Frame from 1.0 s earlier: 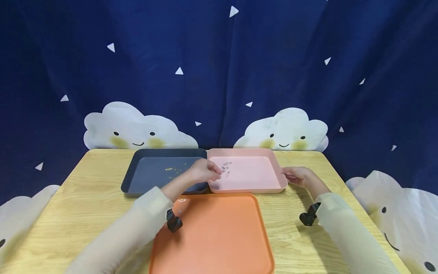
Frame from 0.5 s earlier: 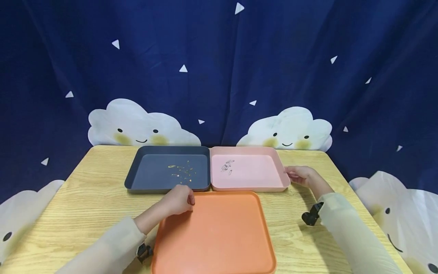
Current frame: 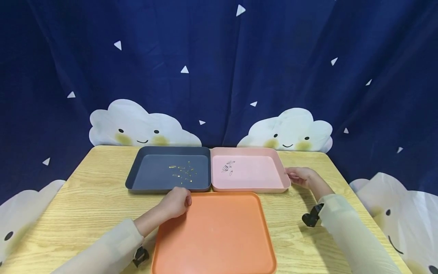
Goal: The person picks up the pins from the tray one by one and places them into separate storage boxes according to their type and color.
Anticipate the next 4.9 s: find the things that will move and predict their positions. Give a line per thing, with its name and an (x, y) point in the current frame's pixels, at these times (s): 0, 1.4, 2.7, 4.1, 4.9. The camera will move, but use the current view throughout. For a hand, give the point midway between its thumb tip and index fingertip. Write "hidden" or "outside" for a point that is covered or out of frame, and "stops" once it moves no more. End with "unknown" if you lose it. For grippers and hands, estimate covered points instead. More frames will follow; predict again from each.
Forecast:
silver safety pin: hidden hidden (221, 173) hidden (242, 175)
left hand: (187, 205) (196, 208) (223, 169) (247, 164) (215, 190)

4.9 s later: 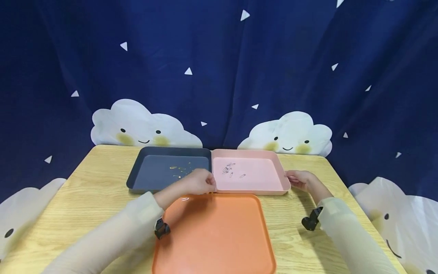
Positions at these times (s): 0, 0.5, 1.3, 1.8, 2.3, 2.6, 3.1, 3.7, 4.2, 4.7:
silver safety pin: (185, 199) hidden hidden hidden (203, 208) (210, 203) (220, 184) (228, 169) (229, 167) hidden
left hand: (217, 190) (187, 203) (193, 212) (198, 216) (205, 207) (211, 200) (221, 183) (230, 168) (232, 165) (236, 169)

